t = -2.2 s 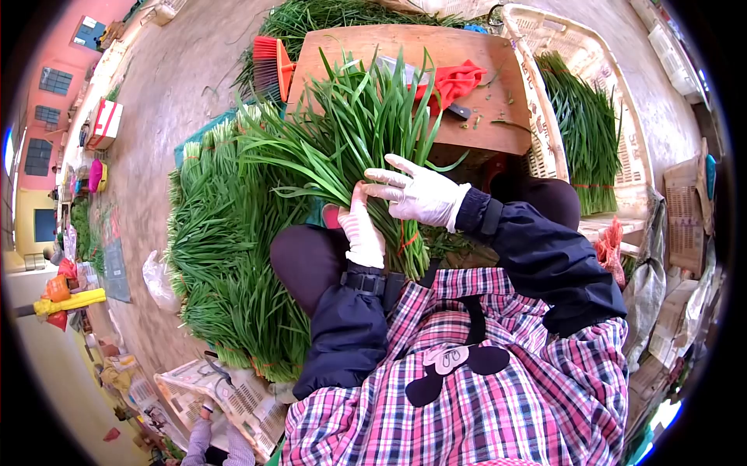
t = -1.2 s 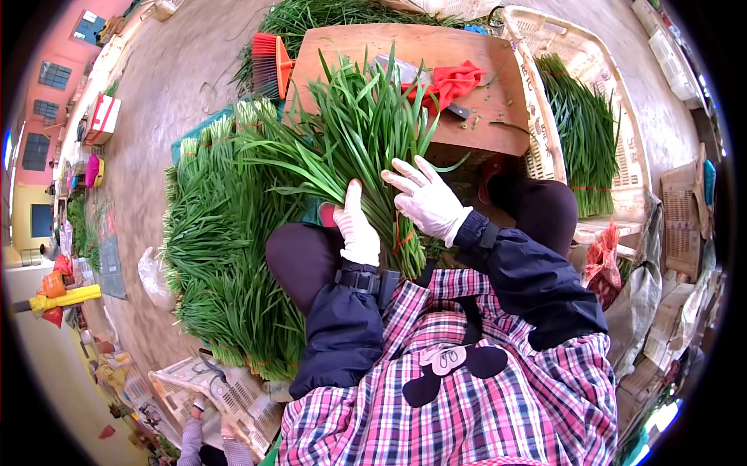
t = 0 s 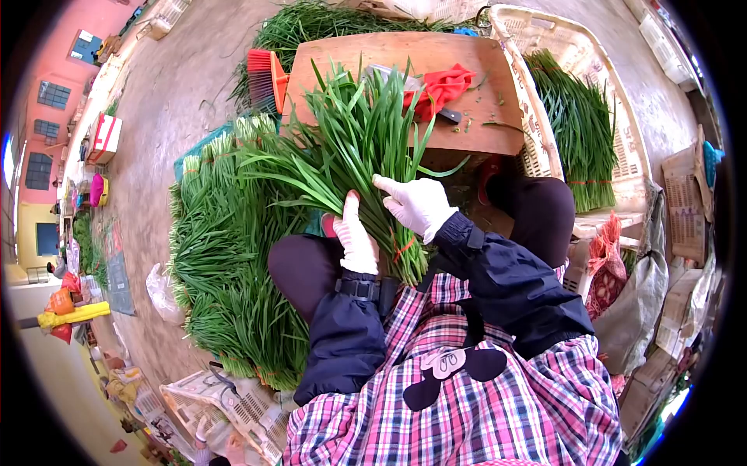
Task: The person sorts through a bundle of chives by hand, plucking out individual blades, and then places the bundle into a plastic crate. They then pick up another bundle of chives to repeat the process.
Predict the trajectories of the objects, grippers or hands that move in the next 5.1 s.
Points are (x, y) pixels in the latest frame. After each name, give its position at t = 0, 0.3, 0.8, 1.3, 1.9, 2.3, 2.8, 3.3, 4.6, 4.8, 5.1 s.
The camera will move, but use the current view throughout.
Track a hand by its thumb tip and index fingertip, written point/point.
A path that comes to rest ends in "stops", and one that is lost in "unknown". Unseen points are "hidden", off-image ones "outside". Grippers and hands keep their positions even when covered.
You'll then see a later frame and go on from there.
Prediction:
chive bundle tied with red band: (364, 168) (364, 168) (366, 165) (367, 165) (364, 166) (364, 166) (363, 166) (362, 167) (365, 165) (368, 166) (381, 162)
left hand: (351, 193)/(353, 187) (354, 193)/(358, 187) (354, 192)/(357, 188) (351, 193)/(359, 189) (352, 193)/(353, 187) (349, 193)/(353, 189) (352, 192)/(357, 186) (350, 191)/(361, 187) (347, 195)/(361, 189) (347, 195)/(364, 187) (372, 194)/(368, 188)
right hand: (389, 201)/(380, 180) (390, 199)/(385, 190) (384, 199)/(385, 189) (407, 215)/(410, 218) (412, 207)/(402, 201) (391, 203)/(386, 188) (396, 207)/(398, 191) (397, 210)/(405, 188) (398, 237)/(382, 205) stops

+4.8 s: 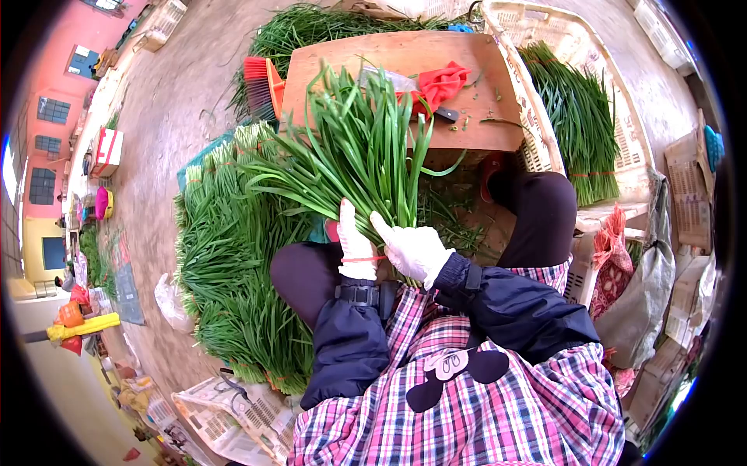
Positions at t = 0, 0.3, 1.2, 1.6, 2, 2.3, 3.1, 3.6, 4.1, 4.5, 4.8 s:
chive bundle tied with red band: (364, 170) (377, 165) (362, 169) (366, 169) (372, 173) (360, 176) (360, 174) (328, 152) (390, 169) (367, 175) (361, 177)
left hand: (344, 200)/(362, 191) (369, 198)/(366, 192) (366, 203)/(363, 199) (358, 203)/(350, 195) (363, 205)/(360, 197) (350, 207)/(351, 198) (349, 208)/(344, 199) (346, 197)/(340, 174) (354, 249)/(356, 231) (339, 194)/(356, 181) (330, 202)/(348, 189)
right hand: (392, 249)/(377, 214) (395, 244)/(381, 212) (389, 207)/(387, 198) (402, 229)/(403, 226) (443, 223)/(439, 225) (442, 222)/(444, 211) (408, 226)/(404, 229) (393, 235)/(407, 169) (414, 221)/(398, 195) (412, 243)/(386, 207) (439, 215)/(436, 200)

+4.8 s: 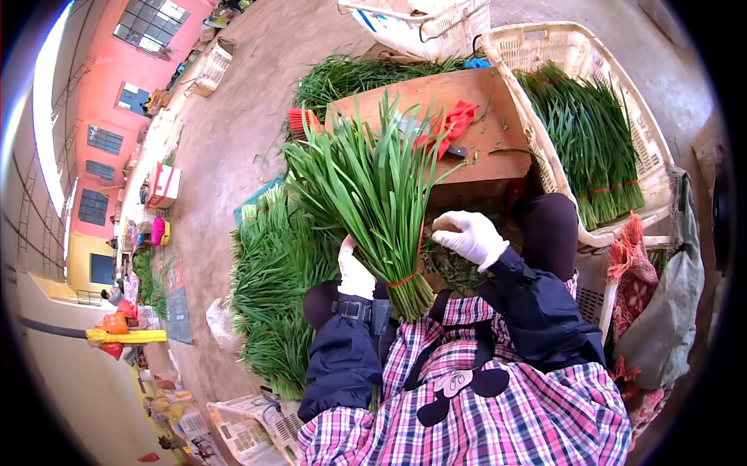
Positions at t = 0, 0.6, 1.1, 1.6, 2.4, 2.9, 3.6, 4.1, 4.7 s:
chive bundle tied with red band: (376, 212) (380, 212) (377, 214) (379, 216) (382, 214) (379, 213) (368, 212) (385, 207) (391, 202)
left hand: (351, 232)/(366, 222) (360, 239)/(378, 228) (361, 237)/(375, 226) (356, 236)/(369, 225) (358, 237)/(371, 227) (356, 240)/(374, 226) (360, 235)/(369, 222) (384, 234)/(381, 229) (391, 244)/(386, 226)
right hand: (435, 239)/(435, 227) (384, 209)/(374, 195) (374, 218)/(375, 216) (415, 243)/(400, 224) (417, 246)/(415, 239) (392, 208)/(372, 200) (424, 232)/(443, 197) (410, 221)/(416, 194) (411, 218)/(414, 199)

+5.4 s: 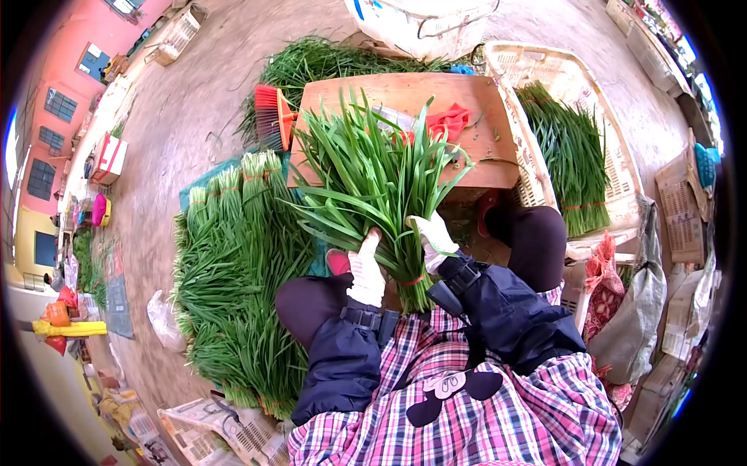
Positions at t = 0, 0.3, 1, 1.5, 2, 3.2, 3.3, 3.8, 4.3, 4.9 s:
chive bundle tied with red band: (383, 200) (386, 200) (359, 202) (362, 201) (363, 200) (444, 260) (480, 252) (686, 152) (634, 148) (609, 158)
left hand: (374, 232)/(371, 220) (386, 230)/(382, 221) (359, 229)/(352, 221) (371, 231)/(360, 221) (371, 232)/(361, 221) (389, 245)/(411, 219) (418, 233)/(435, 203) (598, 168)/(564, 168) (557, 46)/(556, 50) (576, 108)/(573, 103)
right hand: (409, 216)/(408, 201) (398, 223)/(401, 200) (442, 157)/(457, 118) (372, 170)/(370, 168) (385, 182)/(380, 176) (475, 274)/(489, 222) (498, 266)/(525, 206) (685, 158)/(687, 132) (650, 132)/(641, 122) (618, 137)/(608, 138)

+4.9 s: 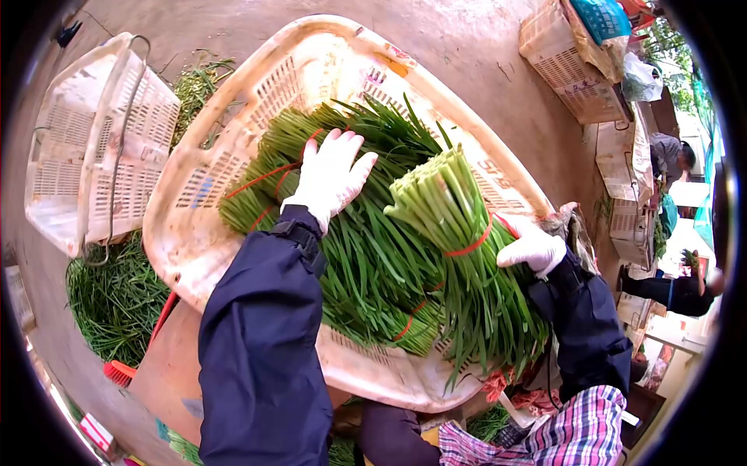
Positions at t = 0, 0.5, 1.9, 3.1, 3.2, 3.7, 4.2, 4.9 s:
chive bundle tied with red band: (479, 268) (402, 139) (384, 152) (360, 267) stops
left hand: (368, 161)/(357, 139) (362, 156)/(353, 157) (352, 170)/(348, 146) outside outside outside outside outside
right hand: (496, 264)/(469, 221) (388, 139)/(402, 111) (391, 178)/(382, 151) (414, 327)/(419, 301) (388, 307)/(392, 277) (433, 240)/(418, 227) (429, 447)/(408, 431) outside

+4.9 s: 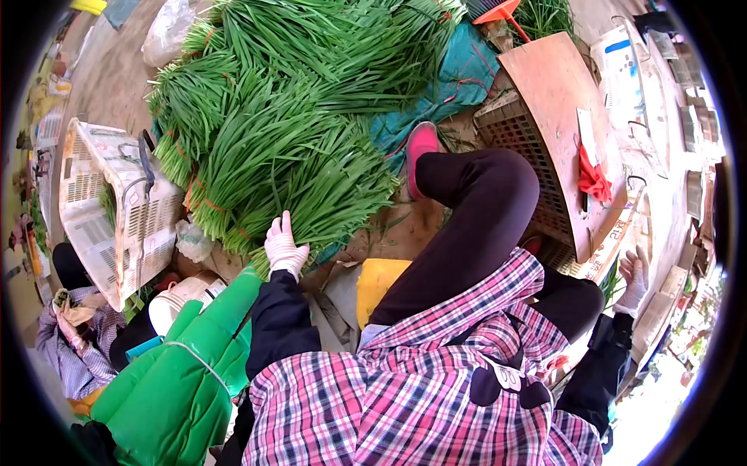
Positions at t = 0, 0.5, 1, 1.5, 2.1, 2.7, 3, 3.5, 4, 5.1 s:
chive bundle tied with red band: (321, 216) (330, 198) (579, 106) (584, 195) (551, 200) (554, 198) (562, 208) (569, 204) (565, 195) (570, 201)
left hand: (306, 246)/(284, 211) (289, 227)/(292, 226) (491, 112)/(487, 109) (563, 218)/(554, 135) (528, 218)/(496, 135) (523, 220)/(483, 135) (528, 227)/(512, 160) (519, 219)/(514, 166) (516, 225)/(494, 154) (521, 225)/(508, 163)
right hand: (638, 261)/(638, 248) (602, 273)/(601, 261) (603, 291)/(604, 274) (616, 279)/(622, 268) (575, 279)/(577, 273) (605, 295)/(610, 285) (578, 265)/(584, 252) (564, 274)/(571, 269) (636, 291)/(639, 286) (607, 258)/(608, 251)

